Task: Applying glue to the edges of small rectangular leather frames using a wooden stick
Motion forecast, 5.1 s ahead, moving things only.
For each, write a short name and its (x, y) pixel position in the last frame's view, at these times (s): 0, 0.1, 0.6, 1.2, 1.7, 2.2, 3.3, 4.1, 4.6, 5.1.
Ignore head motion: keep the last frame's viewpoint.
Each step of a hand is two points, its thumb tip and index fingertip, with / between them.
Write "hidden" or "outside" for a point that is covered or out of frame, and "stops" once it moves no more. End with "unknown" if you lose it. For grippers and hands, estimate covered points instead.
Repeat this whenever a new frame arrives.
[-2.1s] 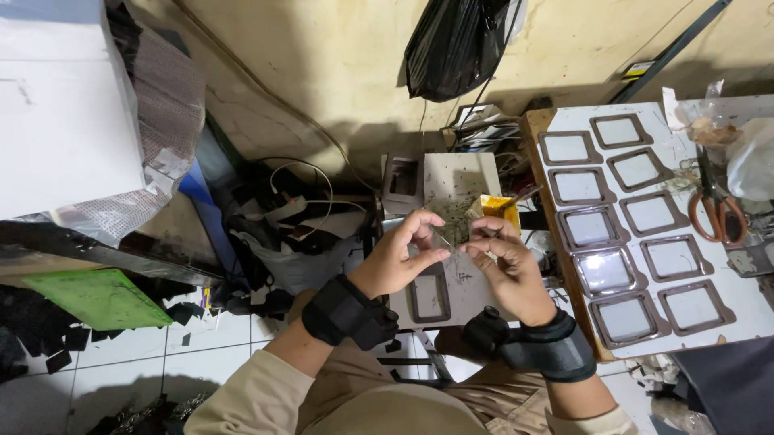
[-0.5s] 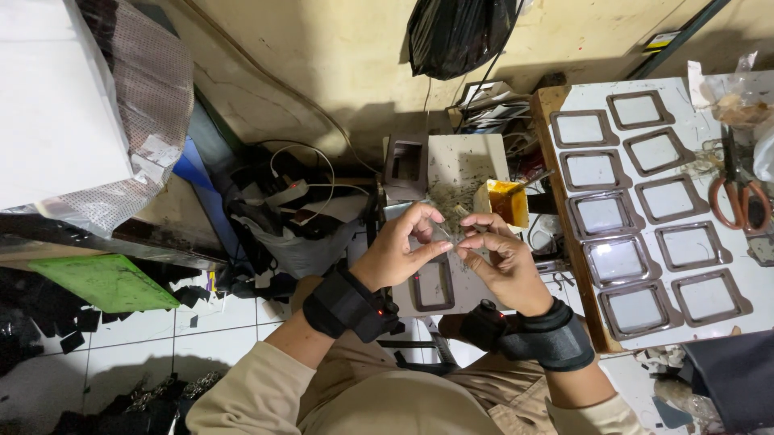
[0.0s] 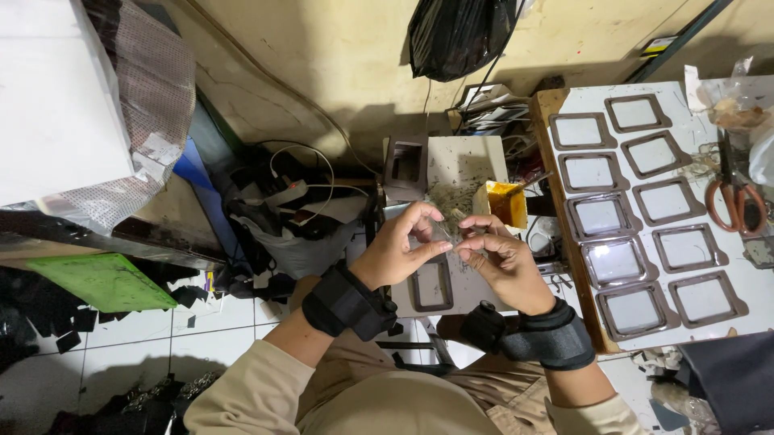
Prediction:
clear plastic sheet: (450, 230) (450, 229) (451, 227) (450, 228) (450, 229) (450, 229) (453, 237) (471, 227) (460, 248) (446, 251)
small pale glue stick: (476, 231) (477, 231) (477, 230) (476, 231) (476, 232) (476, 232) (485, 223) (502, 223) (498, 230) (498, 234)
left hand: (445, 246)/(439, 218) (446, 245)/(438, 216) (445, 245)/(438, 213) (445, 245)/(437, 213) (443, 245)/(436, 213) (445, 245)/(437, 213) (444, 239)/(441, 242) (408, 218)/(387, 215) (445, 253)/(447, 245) (447, 266)/(454, 257)
right hand: (460, 255)/(457, 250) (461, 254)/(456, 249) (461, 254)/(458, 251) (459, 254)/(457, 250) (458, 253)/(455, 250) (458, 254)/(457, 250) (464, 242)/(461, 240) (489, 247)/(484, 243) (481, 257)/(478, 238) (509, 236)/(509, 222)

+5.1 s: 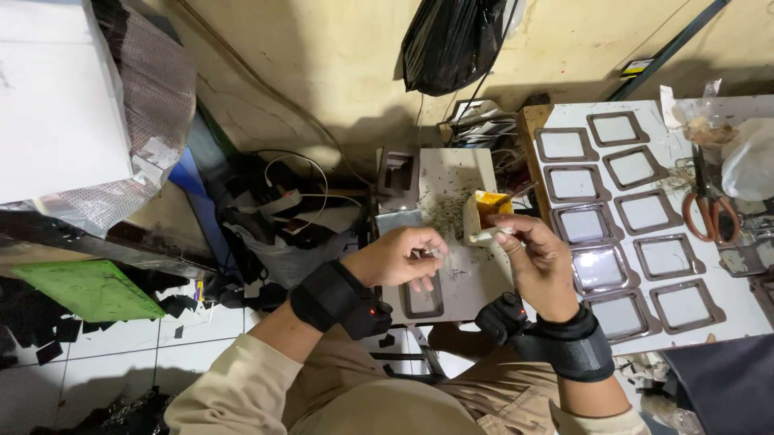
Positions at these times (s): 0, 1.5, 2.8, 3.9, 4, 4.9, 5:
clear plastic sheet: (438, 251) (437, 249) (415, 226) (443, 231) stops
small pale glue stick: (487, 234) (474, 243) (502, 214) (494, 213) (489, 213) (480, 236) (479, 239)
left hand: (439, 266)/(446, 258) (434, 253)/(446, 243) (419, 225)/(414, 210) (441, 243)/(450, 219) (441, 244)/(451, 220) (442, 240)/(453, 218) (440, 237)/(449, 215)
right hand: (498, 236)/(498, 222) (473, 245)/(472, 237) (501, 213)/(501, 209) (503, 209)/(506, 208) (495, 209)/(500, 205) (480, 235)/(485, 226) (476, 238)/(482, 229)

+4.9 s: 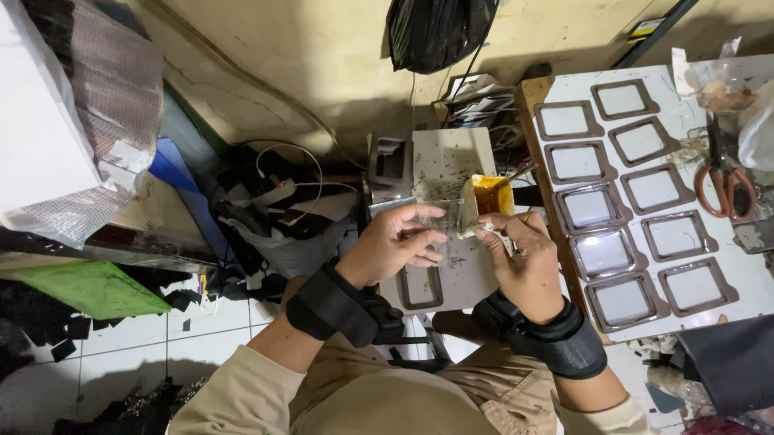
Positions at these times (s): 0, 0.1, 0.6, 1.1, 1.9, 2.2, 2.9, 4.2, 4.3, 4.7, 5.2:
clear plastic sheet: (437, 225) (436, 222) (429, 211) (428, 220) (438, 231) (436, 223) (434, 222) (426, 228) (427, 233) (433, 248) (430, 257)
small pale glue stick: (475, 231) (474, 234) (473, 244) (498, 226) (479, 220) (477, 229) (467, 250) (503, 216) (499, 223) (478, 223) (469, 247)
left hand: (435, 236)/(447, 211) (432, 233)/(442, 208) (430, 219)/(431, 200) (433, 239)/(418, 214) (441, 246)/(445, 219) (437, 240)/(441, 214) (433, 229)/(434, 205) (427, 234)/(429, 209) (429, 238)/(434, 212) (432, 255)/(438, 224) (431, 263)/(440, 232)
right hand: (475, 230)/(480, 219) (471, 233)/(477, 223) (476, 244)/(481, 236) (506, 226)/(514, 221) (479, 222)/(485, 210) (476, 232)/(481, 222) (471, 253)/(473, 248) (503, 210)/(501, 205) (504, 215)/(503, 208) (479, 218)/(488, 211) (466, 243)/(474, 234)

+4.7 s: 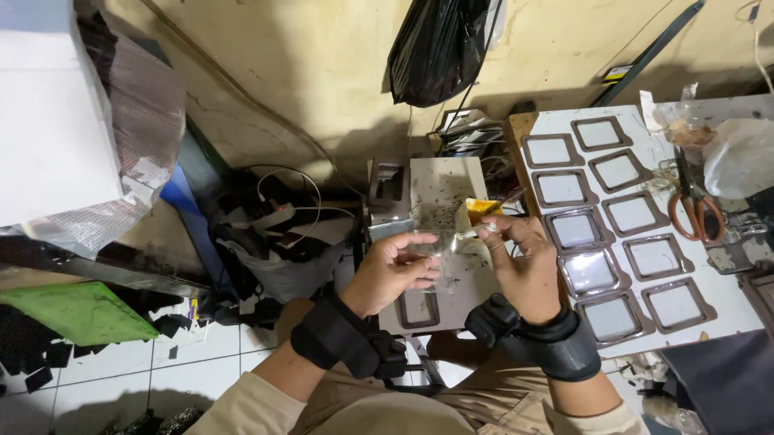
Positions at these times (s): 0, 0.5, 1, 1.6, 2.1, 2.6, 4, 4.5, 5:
clear plastic sheet: (433, 260) (430, 266) (432, 263) (416, 245) (411, 244) (409, 247) (416, 253) (416, 257) (424, 276)
small pale glue stick: (475, 232) (468, 253) (458, 265) (449, 275) (500, 247) (504, 245) (492, 253) stops
left hand: (432, 266)/(437, 237) (432, 272)/(439, 244) (427, 264)/(433, 236) (413, 252)/(417, 226) (412, 246)/(413, 228) (412, 250)/(413, 233) (423, 244)/(424, 237) (411, 230)/(424, 250) (409, 270)/(405, 268)
right hand: (476, 229)/(483, 223) (465, 251)/(472, 243) (465, 267)/(467, 259) (453, 279)/(452, 271) (495, 249)/(498, 243) (499, 259)/(498, 254) (427, 262)/(436, 246) (414, 268)/(428, 261) (443, 272)/(448, 270)

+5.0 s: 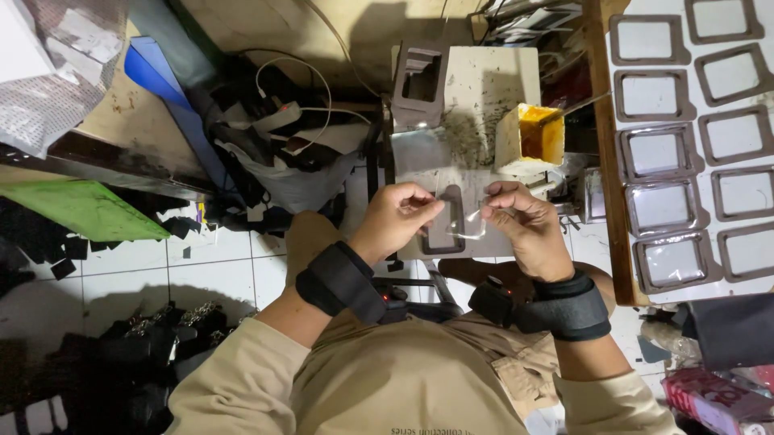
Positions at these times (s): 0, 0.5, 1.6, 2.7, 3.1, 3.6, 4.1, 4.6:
clear plastic sheet: (458, 214) (445, 217) (441, 221) stops
left hand: (442, 207)/(436, 201) (428, 218)/(426, 219) (424, 226)/(420, 229) stops
right hand: (483, 212)/(490, 210) (468, 218)/(472, 215) (459, 223)/(467, 220) stops

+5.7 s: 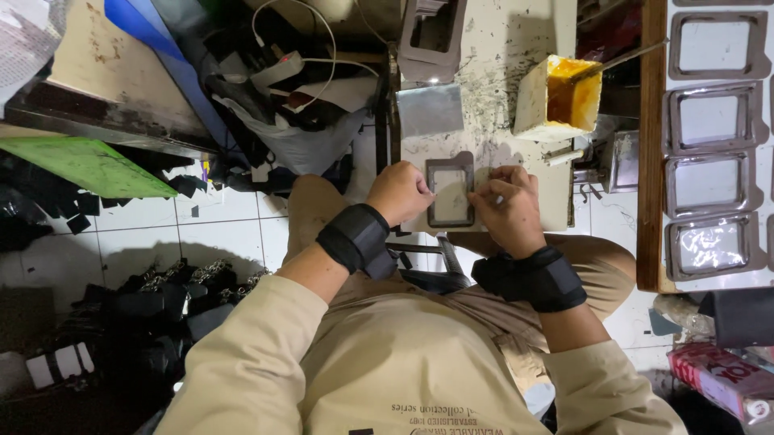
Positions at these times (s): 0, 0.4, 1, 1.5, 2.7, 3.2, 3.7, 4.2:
left hand: (431, 195)/(429, 198) (430, 196)/(428, 198) (428, 197)/(426, 199) (429, 198)/(425, 197) (435, 183)/(430, 189) (431, 220)/(439, 176) (437, 223)/(437, 178) (430, 220)/(438, 178)
right hand: (469, 198)/(479, 193) (470, 198)/(479, 195) (469, 198)/(479, 197) (469, 199)/(482, 199) (471, 196)/(470, 182) (474, 221)/(470, 178) (442, 228)/(466, 155) (459, 232)/(479, 170)

